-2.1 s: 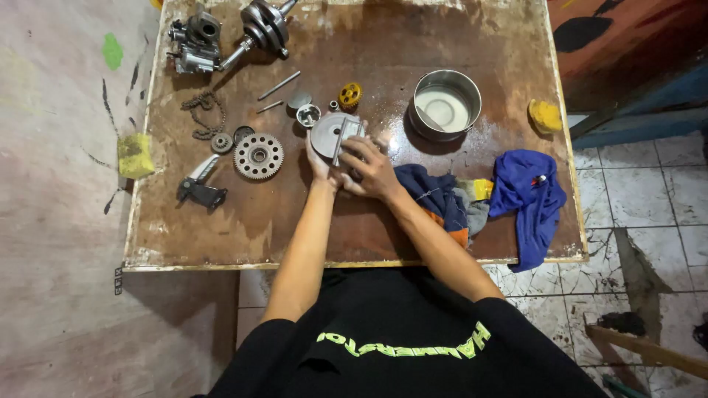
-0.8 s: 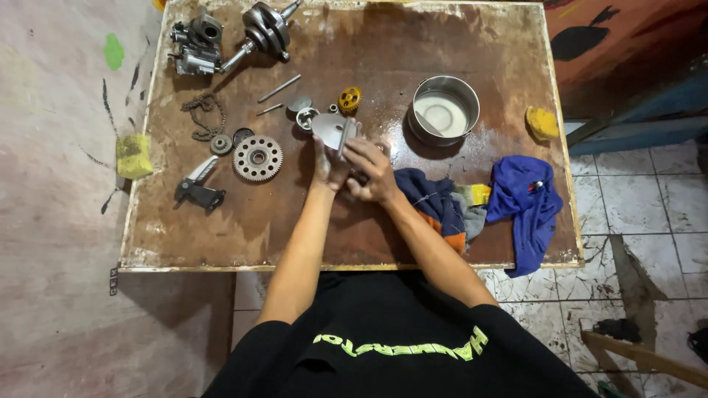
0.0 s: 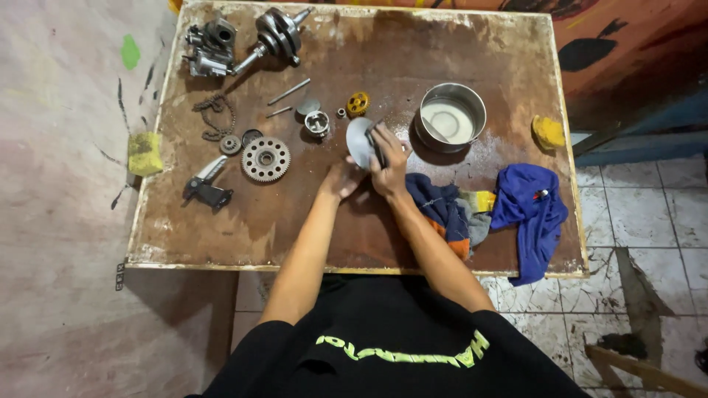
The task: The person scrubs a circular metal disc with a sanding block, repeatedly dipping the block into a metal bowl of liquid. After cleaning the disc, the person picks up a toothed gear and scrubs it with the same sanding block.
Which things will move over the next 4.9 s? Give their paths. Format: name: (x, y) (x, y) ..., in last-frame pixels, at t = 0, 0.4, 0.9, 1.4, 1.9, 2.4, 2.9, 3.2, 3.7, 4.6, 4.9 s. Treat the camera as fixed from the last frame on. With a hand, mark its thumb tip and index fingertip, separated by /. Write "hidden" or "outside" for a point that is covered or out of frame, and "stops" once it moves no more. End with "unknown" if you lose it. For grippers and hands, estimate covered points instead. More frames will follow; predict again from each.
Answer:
smooth grey metal disc: (364, 144) (360, 141) (367, 150) (354, 145) (357, 147) (364, 150) (357, 147) (364, 150) (349, 144) (360, 147) (344, 143)
grey sanding block: (376, 148) (364, 142) (373, 148) (374, 151) (360, 145) (373, 151) (371, 152) (372, 152) (358, 150) (361, 154) (355, 154)
left hand: (351, 156)/(364, 143) (362, 164)/(368, 141) (361, 165)/(368, 143) (347, 152)/(356, 135) (356, 159)/(359, 133) (369, 163)/(356, 133) (362, 159)/(347, 133) (374, 164)/(356, 133) (345, 150)/(354, 134) (367, 164)/(363, 136) (345, 147)/(352, 136)
right hand: (367, 153)/(372, 129) (361, 183)/(358, 147) (363, 176)/(369, 135) (366, 157)/(370, 138) (365, 188)/(361, 149) (361, 170)/(370, 135) (360, 169)/(367, 141) (358, 168)/(367, 137) (353, 180)/(359, 144) (361, 180)/(360, 142) (360, 186)/(357, 151)

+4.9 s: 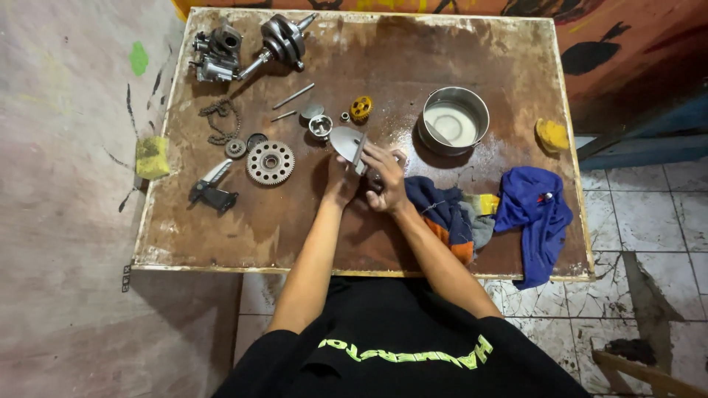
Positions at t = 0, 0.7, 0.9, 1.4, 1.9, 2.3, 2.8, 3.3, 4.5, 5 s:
grey sanding block: (361, 157) (378, 155) (362, 153) (355, 143) (363, 136) (350, 142) (355, 152) (411, 142) (351, 161) (359, 150)
left hand: (351, 150)/(357, 140) (338, 157)/(354, 140) (338, 153)/(356, 139) (353, 150)/(360, 138) (362, 159)/(366, 148) (361, 163)/(361, 144) (344, 149)/(352, 138) (331, 155)/(351, 136) (346, 152)/(358, 141) (347, 156)/(358, 145)
right hand: (366, 189)/(363, 154) (375, 161)/(377, 147) (368, 175)/(366, 152) (362, 156)/(357, 141) (368, 145)/(365, 134) (355, 144)/(348, 136) (370, 163)/(361, 153) (405, 143)/(406, 140) (360, 175)/(357, 149) (364, 151)/(356, 133)

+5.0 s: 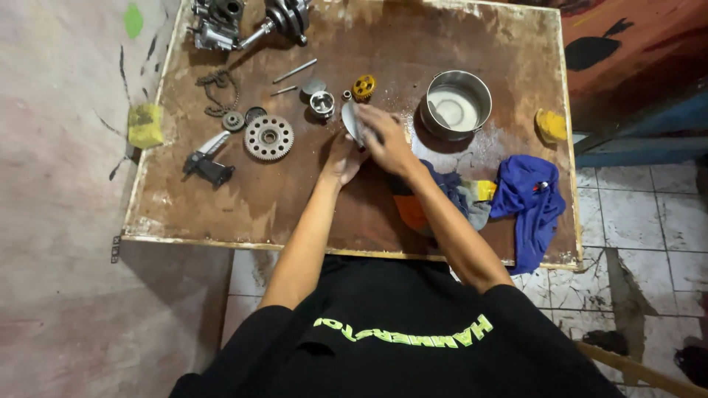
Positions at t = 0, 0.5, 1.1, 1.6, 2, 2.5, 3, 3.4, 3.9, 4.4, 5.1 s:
smooth grey metal disc: (352, 122) (365, 124) (363, 117) (361, 125) (358, 119) (364, 124) (365, 129) (369, 130) (368, 132) (368, 132) (364, 140)
grey sanding block: (363, 126) (372, 116) (372, 122) (371, 128) (360, 132) (372, 127) (377, 126) (377, 131) (378, 134) (378, 133) (370, 139)
left hand: (348, 132)/(360, 123) (354, 131)/(368, 120) (352, 131)/(361, 125) (352, 132)/(365, 126) (347, 126)/(363, 124) (353, 134)/(367, 129) (352, 133)/(369, 128) (362, 142)/(369, 132) (359, 137)/(367, 125) (360, 137)/(362, 123) (368, 150)/(369, 127)
right hand: (367, 127)/(361, 108) (376, 123)/(368, 105) (368, 134)/(374, 108) (369, 138)/(372, 115) (373, 139)/(368, 122) (372, 133)/(376, 110) (374, 141)/(376, 118) (382, 136)/(381, 117) (367, 147)/(377, 118) (367, 149)/(375, 120) (365, 169)/(372, 127)

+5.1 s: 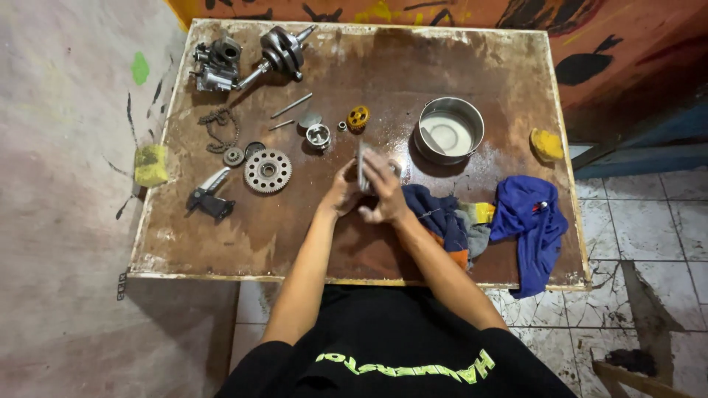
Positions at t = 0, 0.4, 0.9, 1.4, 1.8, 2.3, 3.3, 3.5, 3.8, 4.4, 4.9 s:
smooth grey metal disc: (362, 168) (343, 153) (352, 155) (345, 154) (359, 158) (366, 166) (337, 152) (350, 152) (353, 155) stops
grey sanding block: (364, 169) (359, 164) (353, 171) (362, 172) (357, 172) (372, 171) (344, 167) (362, 156) (353, 168) (363, 163) (359, 166)
left hand: (365, 178)/(366, 155) (340, 166)/(344, 144) (346, 170)/(351, 152) (327, 169)/(343, 150) (345, 172)/(357, 161) (363, 179)/(368, 164) (318, 156)/(342, 143) (330, 155)/(348, 151) (337, 158)/(356, 153) (334, 160)/(357, 158) (350, 171)/(363, 158)
right hand: (361, 199)/(365, 157) (354, 197)/(355, 161) (353, 203)/(353, 169) (362, 189)/(365, 157) (359, 203)/(354, 167) (369, 174)/(373, 146) (345, 194)/(344, 160) (352, 180)/(359, 144) (350, 195)/(351, 160) (351, 184)/(365, 147) (357, 203)/(358, 164)

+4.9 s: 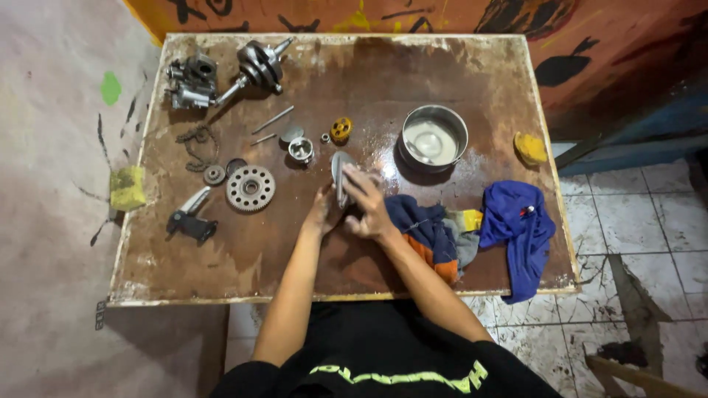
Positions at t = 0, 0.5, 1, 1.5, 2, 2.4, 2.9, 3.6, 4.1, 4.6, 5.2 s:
smooth grey metal disc: (342, 174) (347, 177) (346, 179) (343, 171) (345, 174) (355, 183) (335, 172) (344, 187) (328, 174) (338, 181) (345, 186)
grey sanding block: (343, 184) (353, 178) (351, 173) (336, 196) (338, 189) (360, 178) (340, 180) (349, 182) (335, 193) (349, 182) (351, 186)
left hand: (335, 187)/(347, 172) (333, 186)/(342, 178) (331, 182)/(349, 174) (324, 179)/(343, 181) (337, 186)/(349, 188) (339, 193)/(356, 178) (324, 188)/(337, 172) (327, 193)/(343, 185) (325, 191)/(330, 170) (338, 199)/(333, 169) (339, 203)/(341, 172)
right hand: (343, 221)/(342, 182) (349, 188)/(355, 165) (339, 199)/(351, 164) (336, 223)/(333, 188) (339, 218)/(342, 179) (349, 196)/(360, 164) (335, 213)/(337, 177) (340, 209)/(348, 172) (340, 222)/(337, 183) (341, 203)/(350, 170) (342, 204)/(345, 173)

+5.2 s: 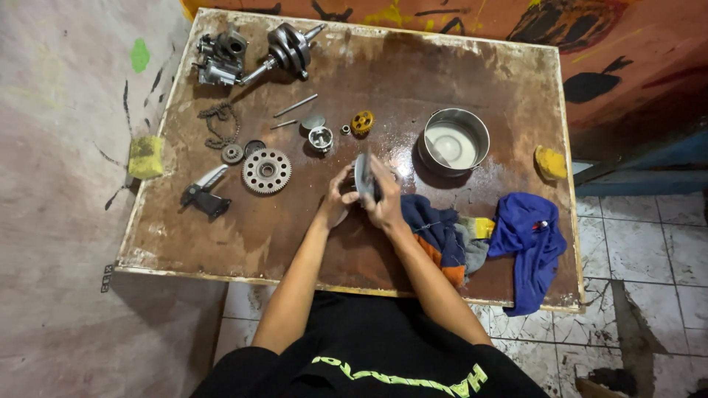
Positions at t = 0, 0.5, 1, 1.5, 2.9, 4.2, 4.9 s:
smooth grey metal disc: (363, 178) (353, 173) (367, 179) (342, 168) (351, 172) (345, 169) (343, 170)
grey sanding block: (370, 178) (358, 180) (375, 175) (352, 184) stops
left hand: (355, 194)/(359, 164) (356, 188)/(366, 174) (358, 191)/(368, 178) (313, 182)/(343, 162) (348, 182)/(360, 176) (342, 182)/(361, 172) (316, 171)/(339, 149)
right hand: (359, 195)/(364, 164) (355, 213)/(359, 169) (366, 194)/(374, 159) (345, 217)/(352, 175) (350, 230)/(352, 181) (354, 205)/(363, 174) (357, 204)/(358, 182)

